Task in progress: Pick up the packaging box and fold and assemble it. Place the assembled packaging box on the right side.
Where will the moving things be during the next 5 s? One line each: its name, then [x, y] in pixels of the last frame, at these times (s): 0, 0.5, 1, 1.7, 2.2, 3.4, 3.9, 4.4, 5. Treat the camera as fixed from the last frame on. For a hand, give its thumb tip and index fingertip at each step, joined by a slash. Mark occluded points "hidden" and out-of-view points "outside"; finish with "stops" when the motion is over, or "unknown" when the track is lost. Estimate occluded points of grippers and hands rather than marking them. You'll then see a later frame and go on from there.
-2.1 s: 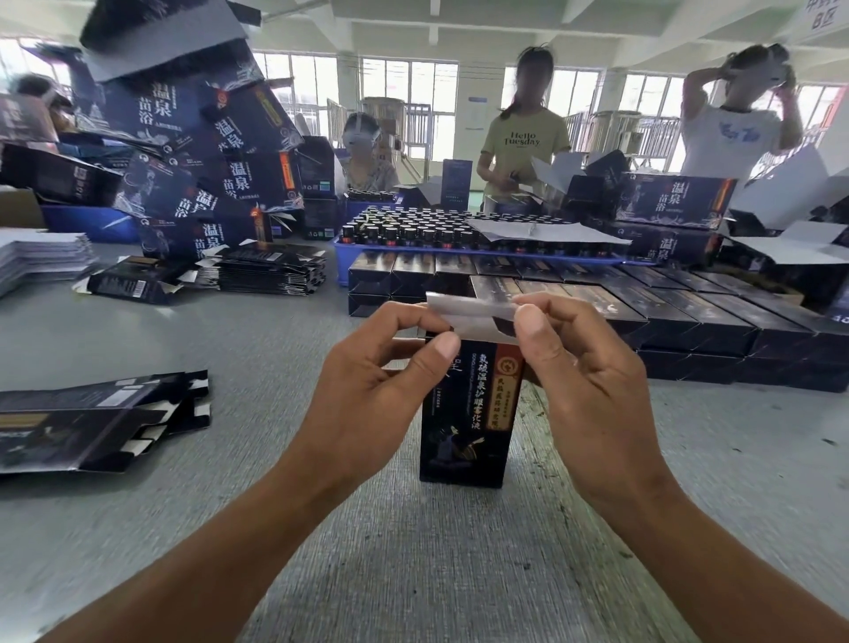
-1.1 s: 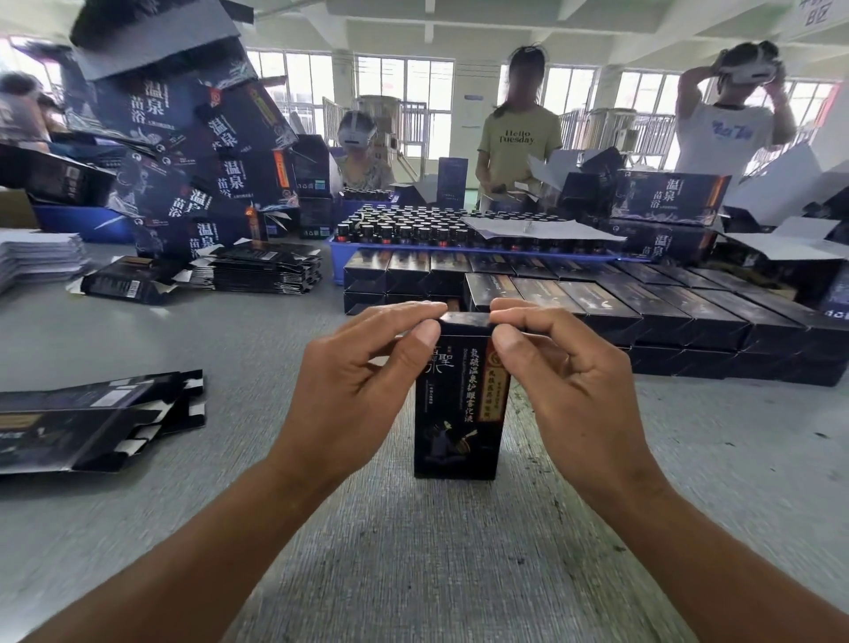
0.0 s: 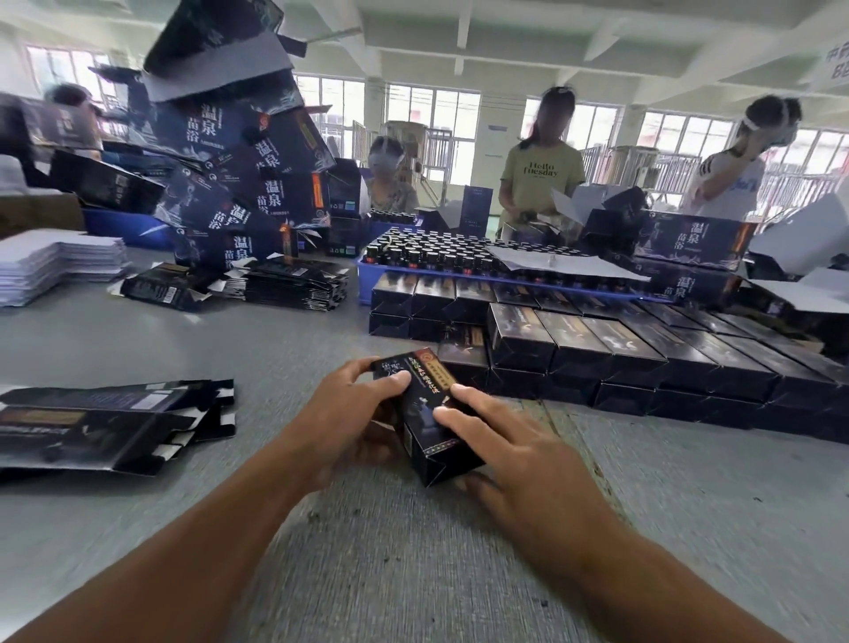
black printed packaging box: [431, 414] [453, 333] [470, 326] stops
black printed packaging box: [80, 432] [80, 432] [80, 432] [80, 437] [91, 433] [413, 439] [431, 408] [440, 397] [445, 389]
left hand: [404, 371]/[397, 363] [387, 379]/[378, 379] [382, 398]/[380, 393] [142, 379]/[117, 403] [153, 316]/[116, 374] [482, 398]/[464, 345] [487, 480]/[463, 332] [478, 462]/[491, 334] [458, 441]/[483, 369]
right hand: [451, 478]/[431, 398] [447, 366]/[453, 315] [425, 464]/[424, 429] [444, 478]/[433, 455] [440, 472]/[431, 451] [501, 401]/[482, 406] [502, 396]/[514, 394] [505, 394]/[498, 347] [508, 394]/[503, 348]

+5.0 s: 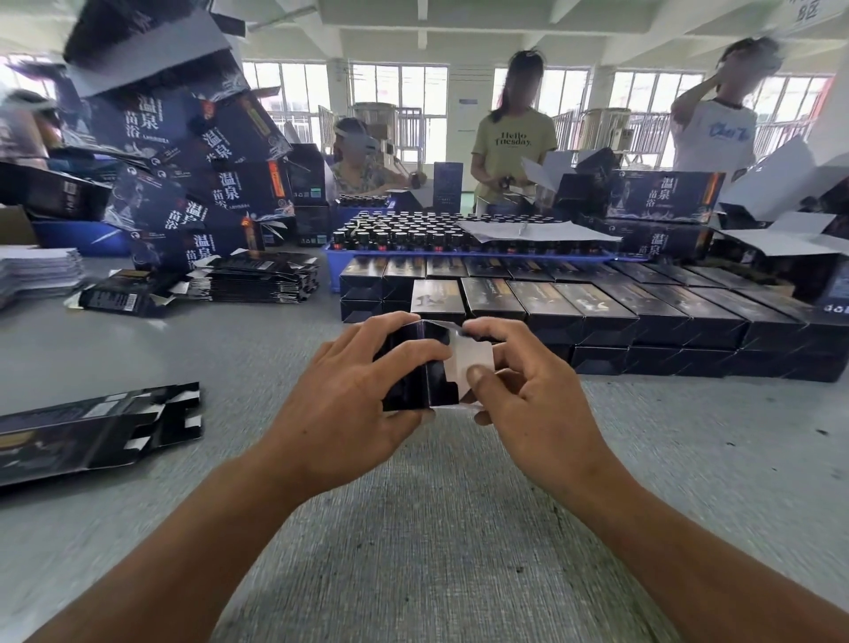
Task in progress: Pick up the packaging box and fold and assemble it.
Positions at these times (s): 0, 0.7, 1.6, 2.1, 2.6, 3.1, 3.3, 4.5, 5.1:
black printed packaging box: [409, 369] [408, 367] [415, 378] [418, 379] [417, 380] [416, 378] [412, 377] [442, 398] [446, 398]
left hand: [426, 419]/[445, 344] [425, 416]/[443, 345] [444, 425]/[435, 304] [448, 425]/[437, 304] [444, 423]/[442, 313] [443, 426]/[439, 319] [436, 428]/[459, 325] [432, 346]/[435, 312] [425, 339]/[428, 319]
right hand: [472, 367]/[461, 320] [447, 383]/[447, 341] [452, 375]/[457, 365] [454, 374]/[461, 366] [457, 371]/[459, 367] [461, 366]/[460, 360] [440, 381]/[464, 318] [489, 335]/[464, 304] [500, 320]/[477, 303]

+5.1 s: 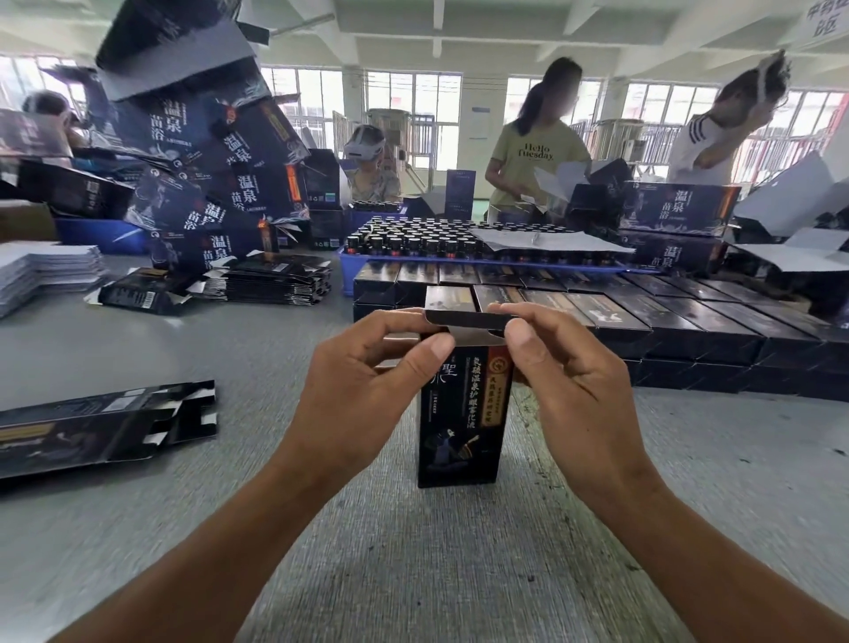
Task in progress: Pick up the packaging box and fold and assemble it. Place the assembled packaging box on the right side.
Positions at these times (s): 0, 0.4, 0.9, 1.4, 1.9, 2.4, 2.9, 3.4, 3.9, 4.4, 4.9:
black printed packaging box: [463, 404] [464, 404] [459, 404] [386, 379] [376, 393] [393, 342] [399, 333] stops
black printed packaging box: [80, 434] [80, 434] [80, 434] [80, 434] [80, 434] [80, 434] [80, 434] [80, 434] [41, 443] [91, 456] [395, 445]
left hand: [444, 345]/[447, 326] [439, 338]/[453, 302] [451, 372]/[447, 324] [374, 353]/[338, 301] [312, 346]/[294, 341] [315, 351]/[307, 359] [313, 366]/[311, 360] [156, 331]/[155, 338] [101, 381]/[85, 392] [157, 354]/[129, 394] [448, 337]/[424, 355]
right hand: [518, 329]/[495, 311] [512, 339]/[495, 319] [501, 342]/[492, 324] [419, 452]/[417, 369] [396, 431]/[395, 366] [399, 359]/[401, 335] [403, 458]/[392, 440] [434, 482]/[406, 435] [428, 479]/[424, 467] [422, 460]/[420, 459] [450, 394]/[433, 409]

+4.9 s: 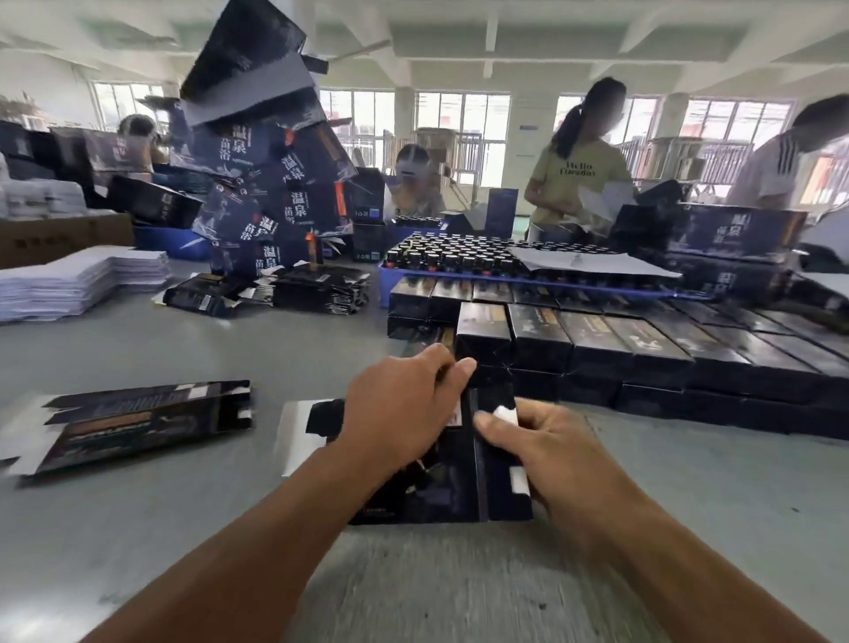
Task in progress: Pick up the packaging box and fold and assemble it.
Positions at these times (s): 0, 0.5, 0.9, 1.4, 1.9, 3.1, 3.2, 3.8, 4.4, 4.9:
black printed packaging box: [418, 457] [448, 436] [431, 406] [447, 398] [456, 393] [450, 387] [454, 391] [464, 398] [497, 358] [475, 409]
left hand: [474, 355]/[451, 371] [509, 516]/[486, 358] [479, 463]/[470, 364] [479, 451]/[510, 357] [467, 442]/[495, 377] [473, 431]/[478, 327] [479, 437]/[484, 327] [488, 445]/[494, 329] [451, 361]/[414, 299] [466, 368]/[465, 315]
right hand: [473, 412]/[455, 425] [510, 384]/[485, 406] [512, 405]/[524, 402] [509, 401]/[501, 351] [513, 393]/[522, 328] [504, 406]/[491, 374] [506, 392]/[504, 379] [501, 397]/[503, 389] [514, 422]/[522, 382] [508, 382]/[542, 314]

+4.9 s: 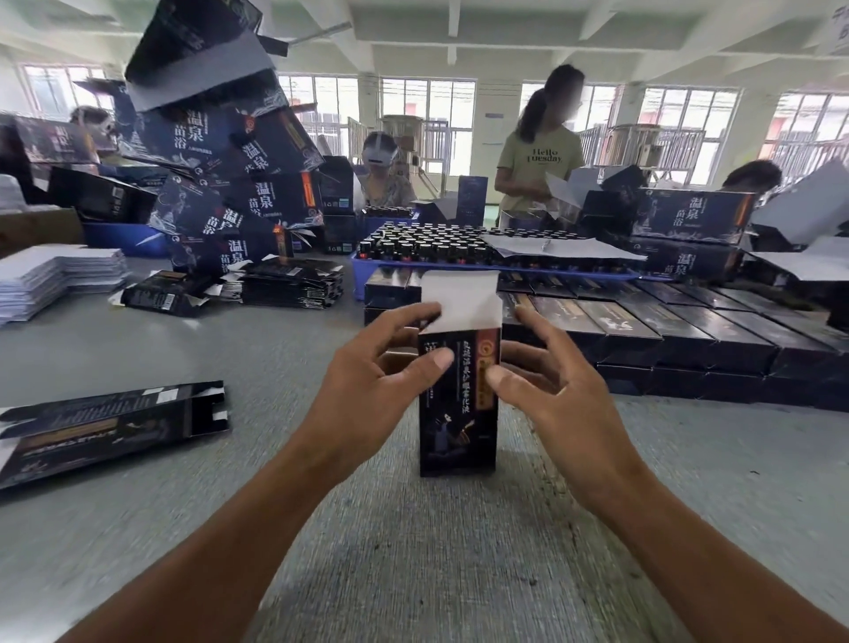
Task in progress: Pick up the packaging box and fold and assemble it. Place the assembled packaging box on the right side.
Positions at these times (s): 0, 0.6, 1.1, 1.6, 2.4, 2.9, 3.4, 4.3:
black printed packaging box: [459, 395] [473, 405] [473, 403] [472, 405] [436, 385] [403, 400] [394, 313] [408, 318]
left hand: [448, 355]/[446, 302] [446, 344]/[463, 325] [452, 345]/[459, 332] [449, 342]/[459, 296] [419, 361]/[407, 301] [359, 346]/[365, 348] [305, 355]/[309, 374] [277, 333]/[277, 328]
right hand: [490, 367]/[521, 298] [518, 346]/[504, 330] [524, 335]/[511, 326] [521, 344]/[505, 323] [438, 424]/[467, 326] [414, 468]/[404, 380] [390, 349]/[399, 299] [440, 455]/[428, 435]

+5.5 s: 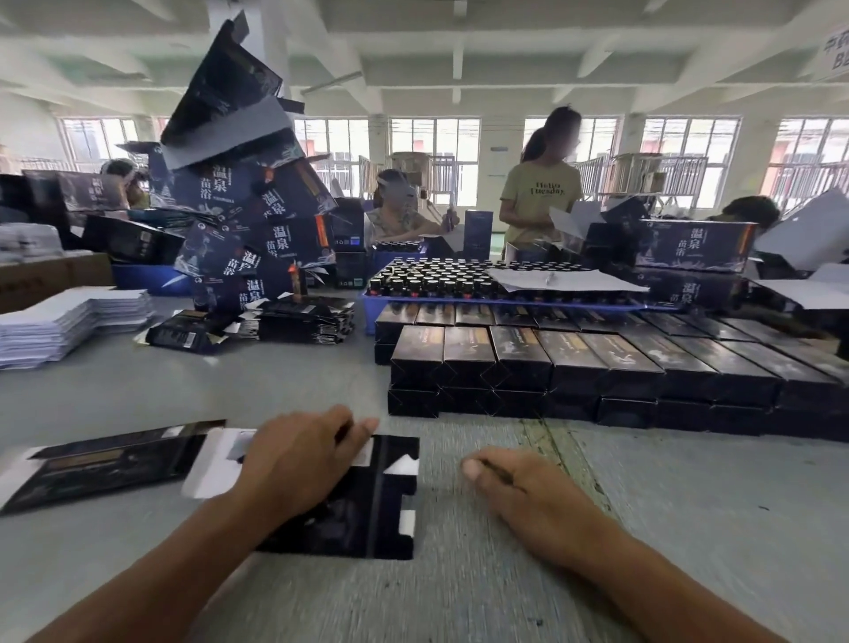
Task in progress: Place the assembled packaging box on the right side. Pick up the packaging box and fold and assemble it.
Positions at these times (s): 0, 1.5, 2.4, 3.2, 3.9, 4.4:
black printed packaging box: [312, 493] [419, 457] [444, 447] [429, 434] [432, 433] [450, 449]
left hand: [373, 417]/[337, 443] [456, 507]/[457, 402] [446, 498]/[485, 422] [426, 483]/[469, 415] [438, 479]/[472, 381] [464, 493]/[479, 381]
right hand: [467, 459]/[465, 487] [496, 447]/[497, 437] [493, 446]/[508, 375] [473, 476]/[472, 400] [489, 457]/[479, 427] [488, 441]/[491, 429]

